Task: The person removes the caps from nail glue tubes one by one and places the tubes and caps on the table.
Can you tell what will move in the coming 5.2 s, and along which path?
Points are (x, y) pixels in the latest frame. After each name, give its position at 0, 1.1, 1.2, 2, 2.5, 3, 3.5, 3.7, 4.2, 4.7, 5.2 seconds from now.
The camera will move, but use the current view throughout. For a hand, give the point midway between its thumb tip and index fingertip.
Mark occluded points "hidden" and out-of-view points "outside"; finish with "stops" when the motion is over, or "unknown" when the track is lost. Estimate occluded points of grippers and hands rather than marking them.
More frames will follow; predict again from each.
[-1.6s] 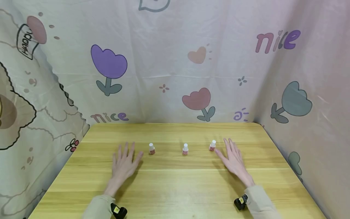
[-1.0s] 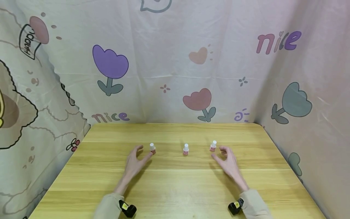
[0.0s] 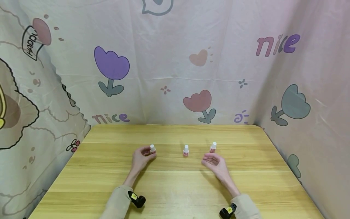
small nail glue bottle with pink label: (153, 151) (165, 162) (167, 163) (180, 170) stops
white nail glue cap with brush: (152, 147) (165, 157) (167, 158) (181, 165) stops
left hand: (150, 153) (163, 164) (165, 166) (179, 173) stops
right hand: (201, 161) (191, 164) (190, 164) (179, 168) (177, 168) stops

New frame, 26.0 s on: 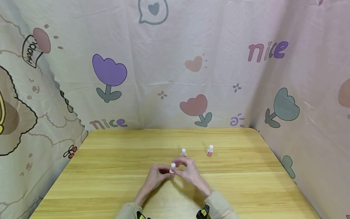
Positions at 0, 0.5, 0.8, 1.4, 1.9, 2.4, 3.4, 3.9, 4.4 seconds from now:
white nail glue cap with brush: (173, 165) (174, 165) (174, 165) (176, 163) (179, 160) (182, 157) stops
right hand: (168, 169) (168, 168) (169, 167) (172, 164) (175, 161) (179, 158) (180, 159) (177, 159) (177, 160)

